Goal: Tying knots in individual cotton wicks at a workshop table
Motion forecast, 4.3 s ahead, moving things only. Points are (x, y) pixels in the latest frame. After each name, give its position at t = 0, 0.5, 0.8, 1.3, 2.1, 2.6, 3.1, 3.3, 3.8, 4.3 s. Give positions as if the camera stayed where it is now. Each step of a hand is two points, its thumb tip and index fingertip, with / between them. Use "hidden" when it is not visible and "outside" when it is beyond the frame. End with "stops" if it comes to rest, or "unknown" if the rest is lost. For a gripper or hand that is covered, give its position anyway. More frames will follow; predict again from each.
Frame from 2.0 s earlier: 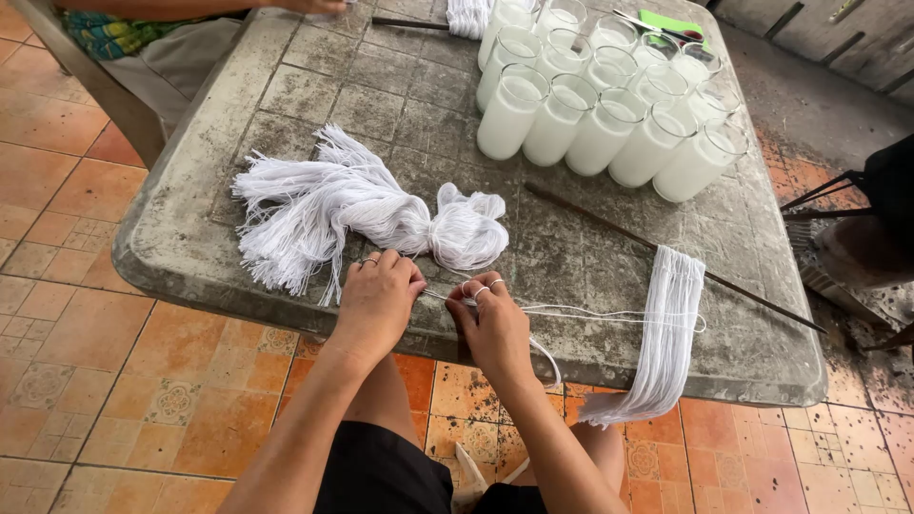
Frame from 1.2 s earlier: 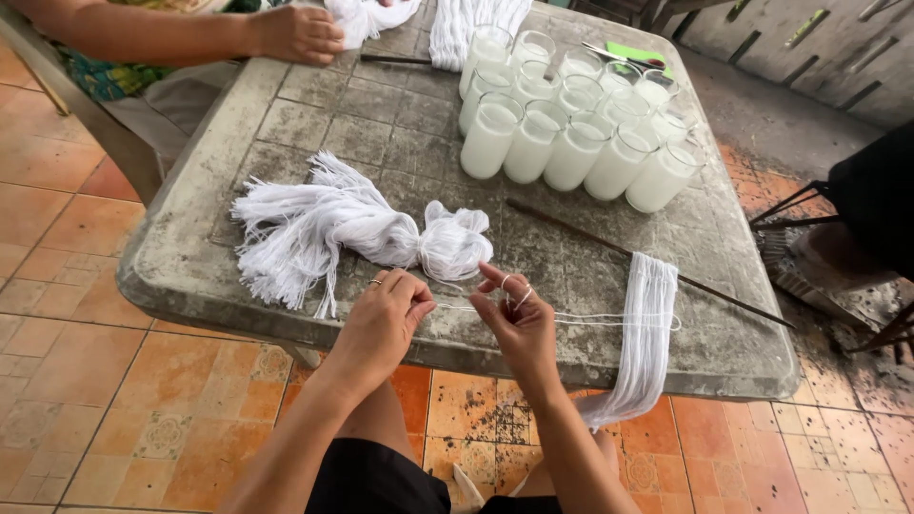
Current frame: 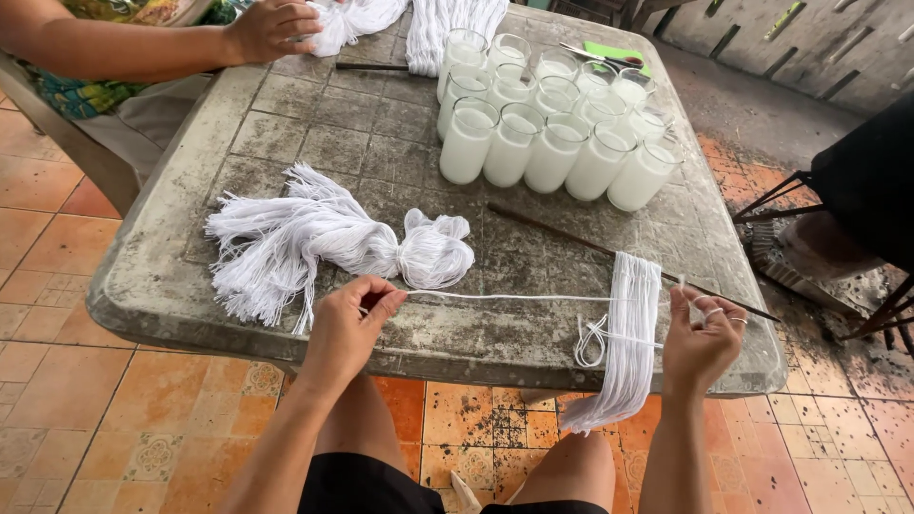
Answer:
single white cotton wick: (528, 297) (538, 342) (562, 336) (433, 399) (459, 346) (445, 350) (490, 335) (486, 343) stops
small bunch of knotted white wicks: (614, 337) (549, 460) (500, 451) (535, 394) (503, 383) (508, 388) (512, 384) (504, 386) (490, 393) (494, 391)
left hand: (404, 303)/(399, 300) (439, 311)/(430, 313) (493, 362)/(485, 362) (434, 319)/(431, 320) (483, 351)/(486, 350) (478, 348)/(488, 328) (483, 335)/(476, 334) (483, 335)/(477, 337) (479, 339)/(475, 340) (468, 333)/(469, 343)
right hand: (675, 291)/(693, 288) (494, 454)/(560, 466) (499, 389)/(496, 363) (524, 369)/(516, 327) (500, 355)/(494, 353) (497, 349)/(497, 346) (492, 341)/(497, 340) (493, 348)/(497, 351) stops

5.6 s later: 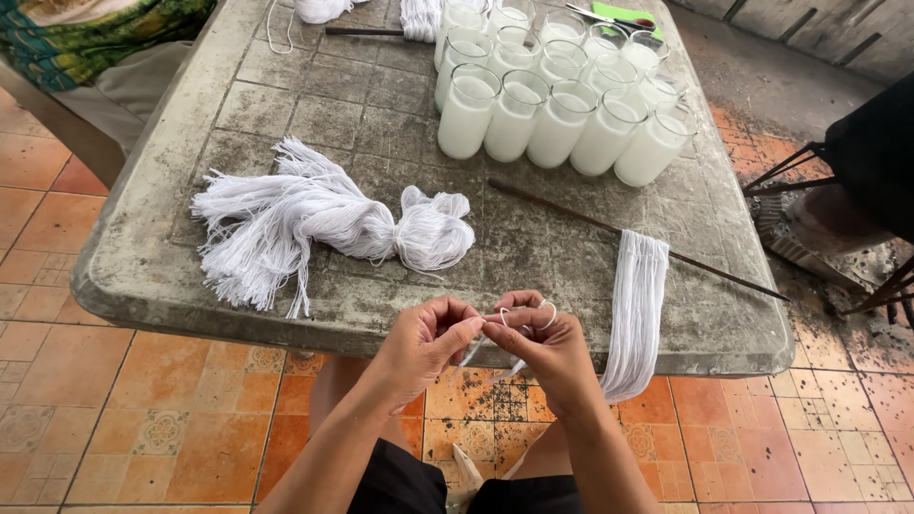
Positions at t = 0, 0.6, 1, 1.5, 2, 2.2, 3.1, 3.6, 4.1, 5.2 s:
single white cotton wick: (483, 328) (492, 323) (495, 317) (496, 319) (493, 320) (495, 324) (514, 339) (514, 332) (513, 333) (507, 316)
small bunch of knotted white wicks: (517, 367) (534, 316) (541, 316) (526, 361) (505, 368) (499, 351) (533, 318) (527, 319) (520, 329) (543, 340)
left hand: (482, 323)/(481, 330) (482, 322)/(480, 333) (490, 326)/(489, 337) (485, 326)/(485, 334) (490, 322)/(486, 327) (492, 317)/(487, 320) (491, 334)/(490, 341) (503, 328)/(502, 335) (526, 342)/(515, 333) (496, 345)/(480, 331)
right hand: (483, 331)/(483, 323) (486, 332)/(494, 328) (495, 323)/(502, 323) (512, 321)/(508, 323) (498, 323)/(496, 326) (510, 319)/(502, 333) (552, 292)/(527, 275) (547, 301)/(519, 284) (531, 310)/(498, 306) (576, 291)/(546, 264)

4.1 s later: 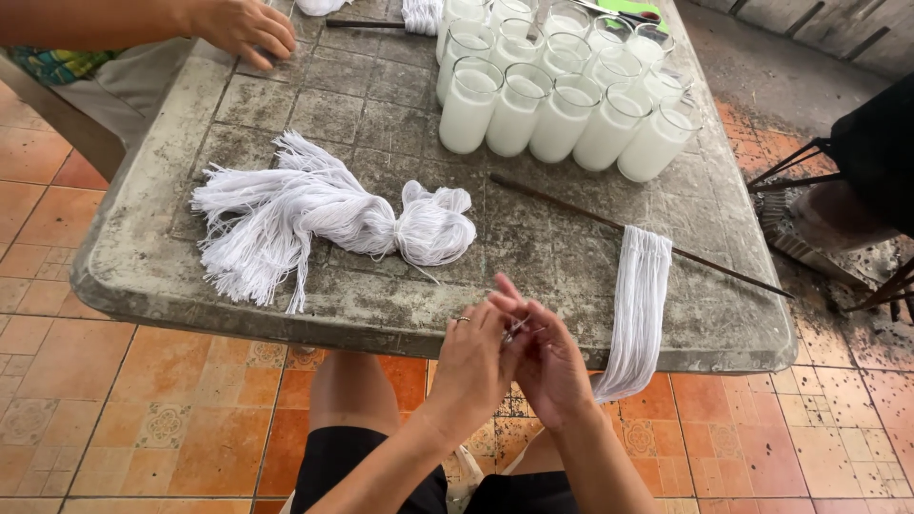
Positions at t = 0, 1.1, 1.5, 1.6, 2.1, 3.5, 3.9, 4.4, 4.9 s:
single white cotton wick: (514, 328) (508, 310) (520, 326) (514, 325) (503, 329) hidden hidden hidden hidden
single white cotton wick: hidden hidden hidden hidden hidden hidden hidden (479, 250) (511, 246)
small bunch of knotted white wicks: (521, 324) (544, 336) (527, 326) (522, 326) (525, 323) (536, 334) (562, 339) (572, 333) (547, 320)
left hand: (527, 337)/(516, 328) (496, 340)/(481, 326) (521, 333)/(513, 333) (515, 333)/(508, 337) (426, 355)/(417, 363) (480, 266)/(457, 219) (477, 272)/(456, 217) (478, 270)/(480, 234) (487, 271)/(466, 225)
right hand: (532, 305)/(499, 301) (578, 286)/(548, 258) (535, 306)/(494, 295) (529, 308)/(492, 299) (639, 264)/(621, 245) (507, 241)/(512, 240) (479, 255)/(485, 249) (480, 252)/(484, 252) (557, 241)/(565, 242)

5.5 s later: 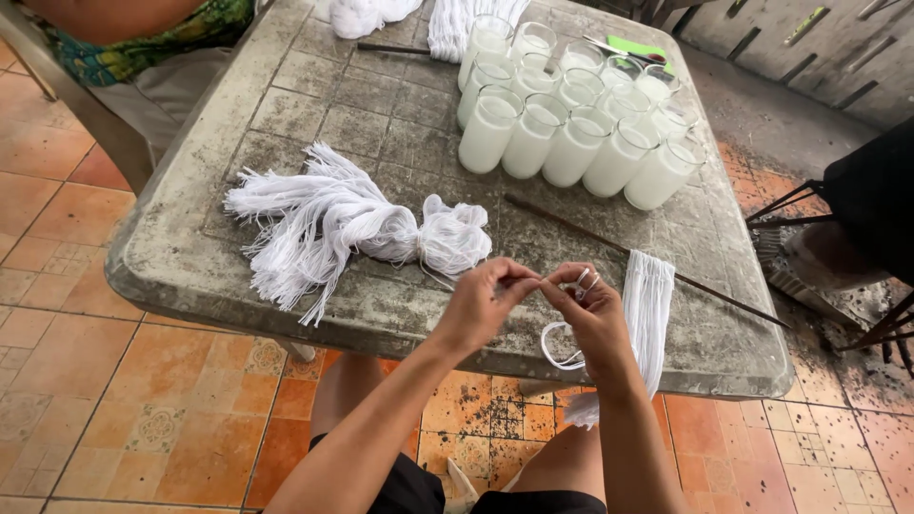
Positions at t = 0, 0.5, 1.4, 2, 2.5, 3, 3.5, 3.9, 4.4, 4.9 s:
large tied bundle of white cotton wicks: (358, 227) (358, 224) (334, 214) stops
single white cotton wick: (540, 280) (520, 254) (541, 383) (542, 306) (547, 311) stops
small bunch of knotted white wicks: (548, 347) (538, 341) (629, 457) (665, 378) (582, 358) (482, 313) (492, 318) (487, 375) stops
left hand: (537, 287)/(538, 285) (444, 239)/(438, 235) (533, 284)/(561, 258) (408, 285)/(399, 281) (407, 291)/(398, 284) (429, 290)/(429, 299) (451, 314)/(445, 317) (448, 301)/(443, 312) (452, 309)/(447, 319) (449, 310)/(444, 321)
right hand: (542, 284)/(545, 284) (566, 264)/(566, 267) (635, 423)/(630, 405) (691, 311)/(695, 316) (487, 310)/(487, 294) (450, 317)/(444, 312) (457, 326)/(454, 318) (455, 328)/(455, 327) (453, 333)/(453, 327) (449, 338)/(451, 328)

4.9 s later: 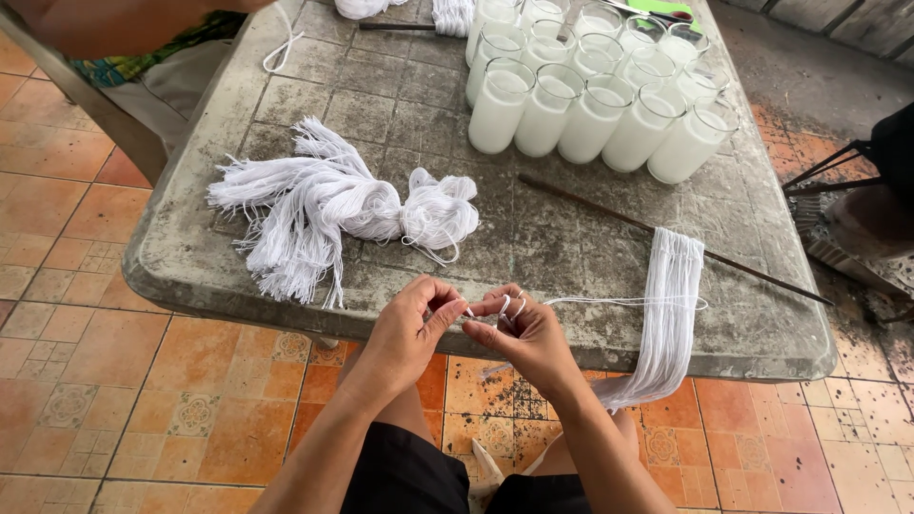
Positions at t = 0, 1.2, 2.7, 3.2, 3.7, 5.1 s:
single white cotton wick: (571, 298) (575, 299) (601, 361) (460, 337) (451, 342) (509, 345)
small bunch of knotted white wicks: (503, 367) (503, 366) (529, 331) (528, 363) (470, 401) (521, 377)
left hand: (463, 299)/(459, 310) (467, 304)/(462, 311) (472, 339)/(461, 333) (438, 332)/(424, 334) (441, 342)/(436, 346) (502, 346)/(496, 348)
right hand: (465, 327)/(467, 316) (468, 328)/(469, 319) (486, 351)/(501, 339) (472, 362)/(476, 360) (440, 355)/(448, 353) (508, 350)/(514, 347)

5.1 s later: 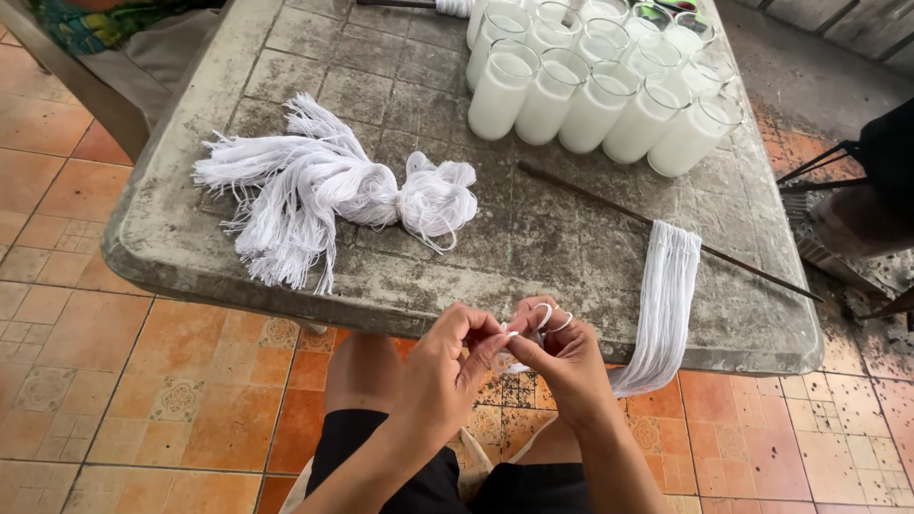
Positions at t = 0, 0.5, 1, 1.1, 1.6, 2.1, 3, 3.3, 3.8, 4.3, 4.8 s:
single white cotton wick: (508, 334) (507, 331) (496, 331) (490, 333) (497, 339) (490, 337) (494, 327) (495, 332) (493, 330) (506, 328) (514, 327)
small bunch of knotted white wicks: (520, 367) (515, 376) (504, 383) (509, 386) (532, 318) (500, 387) (507, 380) (509, 376) (510, 381) (562, 324) (535, 364)
left hand: (502, 336)/(495, 337) (496, 339)/(503, 334) (484, 326)/(484, 334) (477, 320)/(478, 331) (494, 331)/(492, 339) (476, 314)/(480, 325) (476, 315)/(477, 325) (476, 313)/(476, 323) (478, 316)/(481, 329) (495, 328)/(497, 339) (503, 336)/(500, 346)
right hand: (507, 339)/(513, 336) (511, 343)/(511, 341) (511, 333)/(507, 340) (510, 336)/(505, 350) (513, 337)/(495, 327) (503, 340)/(494, 341) (510, 335)/(503, 339) (510, 340)/(509, 344) (510, 334)/(498, 334) (500, 341)/(511, 350) (516, 325)/(517, 326)

